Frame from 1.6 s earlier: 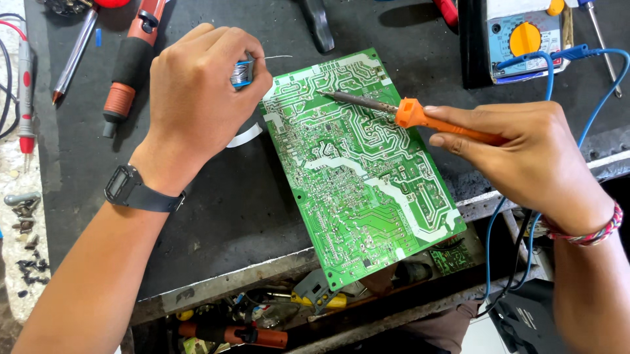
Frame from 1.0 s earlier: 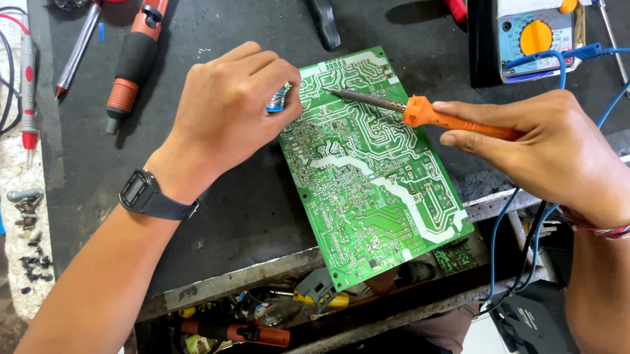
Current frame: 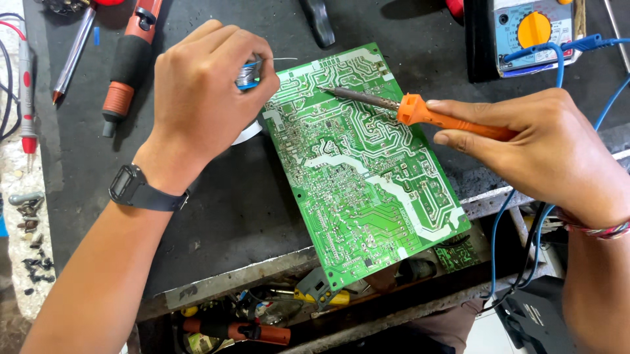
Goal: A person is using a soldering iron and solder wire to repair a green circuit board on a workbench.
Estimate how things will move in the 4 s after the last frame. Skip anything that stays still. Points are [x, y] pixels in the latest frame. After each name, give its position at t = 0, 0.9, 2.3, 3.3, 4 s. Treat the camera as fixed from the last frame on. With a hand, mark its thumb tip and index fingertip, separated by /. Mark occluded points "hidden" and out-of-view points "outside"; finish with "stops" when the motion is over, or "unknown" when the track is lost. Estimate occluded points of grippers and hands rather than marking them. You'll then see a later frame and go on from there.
orange soldering iron: [412, 110] [447, 108] [424, 124] [425, 116] [426, 119]
blue spool of solder wire: [249, 75] [236, 66] [241, 68] [309, 100] [310, 98]
left hand: [256, 56]/[258, 69] [253, 64]/[257, 71] [255, 61]/[259, 70] [314, 73]/[305, 91] [313, 69]/[307, 85]
right hand: [442, 141]/[435, 98] [469, 141]/[473, 109] [446, 160]/[445, 122] [449, 149]/[448, 116] [451, 150]/[445, 117]

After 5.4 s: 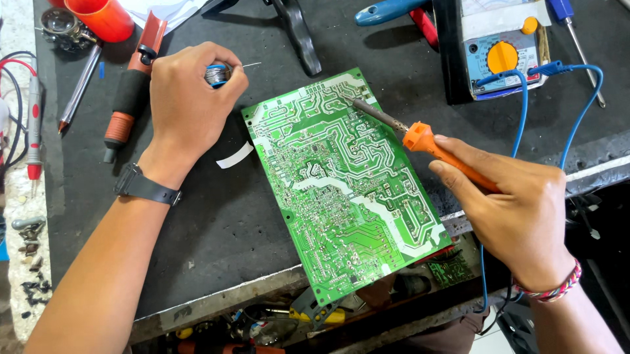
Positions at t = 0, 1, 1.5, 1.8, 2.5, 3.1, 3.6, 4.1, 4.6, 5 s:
orange soldering iron: [419, 138] [415, 137] [414, 138] [407, 145] [405, 145] [405, 144] [414, 137] stops
blue spool of solder wire: [217, 75] [223, 77] [238, 86] [283, 114] [299, 113] [301, 116] [300, 116] [300, 117] [304, 120] [306, 120]
left hand: [232, 70]/[234, 71] [237, 72]/[239, 74] [249, 73]/[255, 77] [290, 90]/[291, 105] [306, 98]/[304, 112] [309, 96]/[305, 110] [308, 98]/[305, 111] [308, 100]/[304, 113] stops
right hand: [436, 166]/[443, 138] [436, 162]/[435, 133] [436, 165]/[436, 133] [428, 175]/[426, 144] [427, 179]/[423, 144] [428, 180]/[423, 147] [438, 163]/[433, 130] [440, 153]/[435, 124] [439, 161]/[434, 129] [437, 163]/[432, 127]

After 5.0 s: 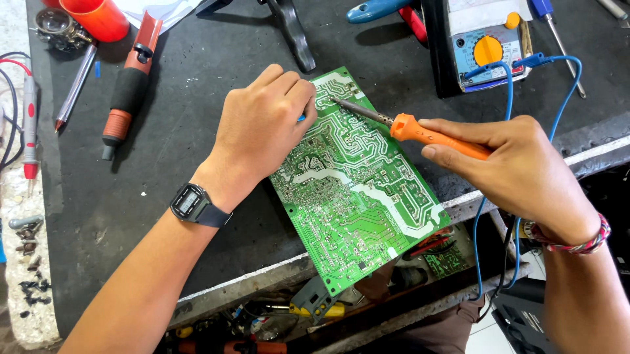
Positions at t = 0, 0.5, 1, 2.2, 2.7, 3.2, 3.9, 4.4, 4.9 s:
orange soldering iron: [405, 128] [405, 127] [405, 127] [403, 129] [402, 129] [403, 130] [409, 126] [410, 131] [433, 124]
blue spool of solder wire: [301, 117] [304, 117] [305, 116] [305, 117] [305, 115] [304, 114] [258, 89] [245, 91] [229, 120]
left hand: [303, 92]/[294, 109] [304, 91]/[296, 109] [306, 91]/[298, 109] [308, 93]/[298, 110] [307, 92]/[299, 109] [310, 92]/[304, 107] [280, 65]/[274, 74] [272, 79]/[265, 92] [273, 114]/[263, 132]
right hand: [428, 154]/[422, 120] [429, 152]/[422, 121] [428, 153]/[422, 121] [426, 156]/[421, 123] [425, 159]/[422, 126] [426, 159]/[423, 127] [436, 152]/[431, 122] [435, 154]/[430, 128] [448, 153]/[451, 136]

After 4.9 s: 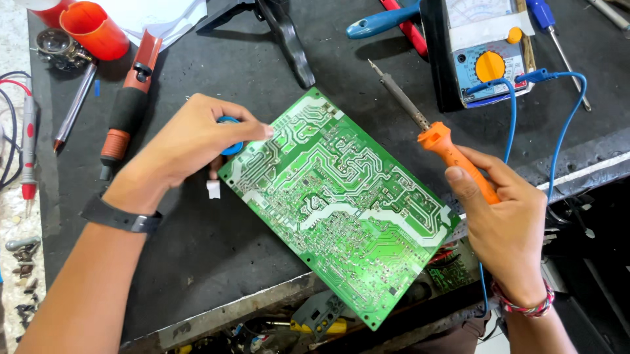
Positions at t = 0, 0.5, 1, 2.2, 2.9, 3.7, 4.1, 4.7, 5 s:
orange soldering iron: [435, 138] [415, 179] [389, 183] [383, 172] [391, 168] [389, 159] [390, 160] [388, 155] [401, 147]
blue spool of solder wire: [229, 136] [222, 156] stops
large green circuit board: [341, 202] [331, 210] [332, 211] [333, 211] [336, 208] stops
left hand: [273, 129]/[263, 147] [259, 149]/[232, 169] [254, 152]/[231, 171] stops
right hand: [451, 168]/[454, 150] [436, 207]/[440, 182] [413, 211]/[419, 183] [410, 186]/[404, 168] [414, 190]/[417, 165] [414, 176]/[415, 151] [416, 176]/[415, 151] [411, 171]/[410, 146] [420, 166]/[424, 141]

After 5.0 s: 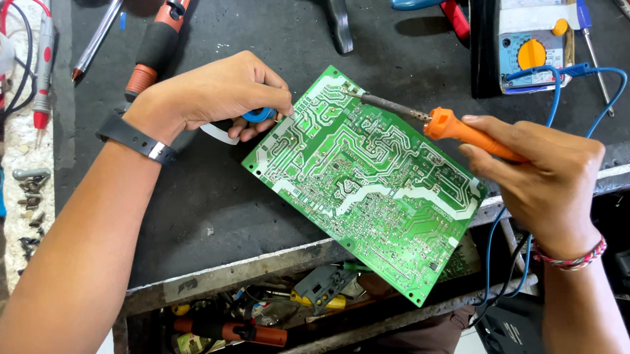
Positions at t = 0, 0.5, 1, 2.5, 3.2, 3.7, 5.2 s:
orange soldering iron: [441, 124] [444, 125] [561, 160] [548, 287] [500, 283] [552, 277] [509, 302]
blue spool of solder wire: [259, 113] [257, 112] [310, 200] outside [359, 346] [398, 292] [457, 264]
large green circuit board: [365, 182] [364, 182] [379, 191] [379, 191] [371, 180] [384, 178] [404, 180]
left hand: [290, 115]/[265, 128] [292, 110]/[273, 126] [372, 187]/[369, 184] outside [385, 317]/[390, 323] [426, 277]/[428, 279] [441, 225]/[446, 229]
right hand: [459, 145]/[467, 120] [465, 149]/[475, 122] [513, 222]/[511, 233] [465, 335]/[497, 332] [522, 313]/[508, 301] [570, 310]/[575, 288] outside/[539, 332]

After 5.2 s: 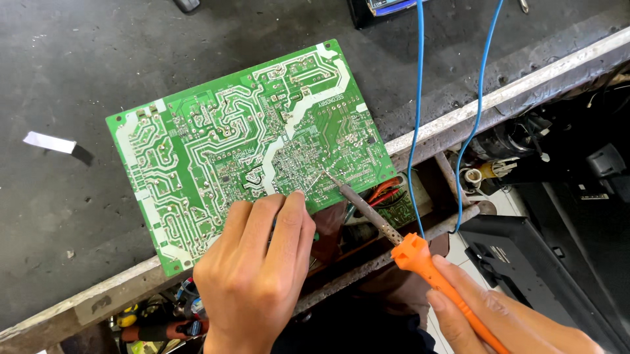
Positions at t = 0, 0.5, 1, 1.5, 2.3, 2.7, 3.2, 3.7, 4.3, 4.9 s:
orange soldering iron: [411, 253] [404, 256] [405, 257] [404, 256] [403, 258] [401, 263] [435, 252] [421, 244] [427, 243] [436, 225]
blue spool of solder wire: [314, 236] [282, 217] [270, 210] [282, 212] [292, 206] [271, 212] [156, 311] [99, 259] [109, 258] [115, 260]
left hand: [291, 196]/[298, 199] [296, 189]/[303, 192] [284, 183]/[297, 187] [295, 183]/[303, 191] [291, 179]/[306, 184] [291, 181]/[299, 190] [169, 246]/[160, 247] [121, 213]/[121, 211] [136, 213]/[137, 213] [155, 209]/[143, 218]
right hand: [454, 315]/[438, 279] [407, 247]/[400, 254] [424, 307]/[434, 244] [428, 297]/[442, 242] [428, 300]/[440, 255] [456, 317]/[426, 290] [465, 295]/[467, 259] [443, 275]/[455, 243] [472, 306]/[451, 268] [468, 265]/[459, 235]

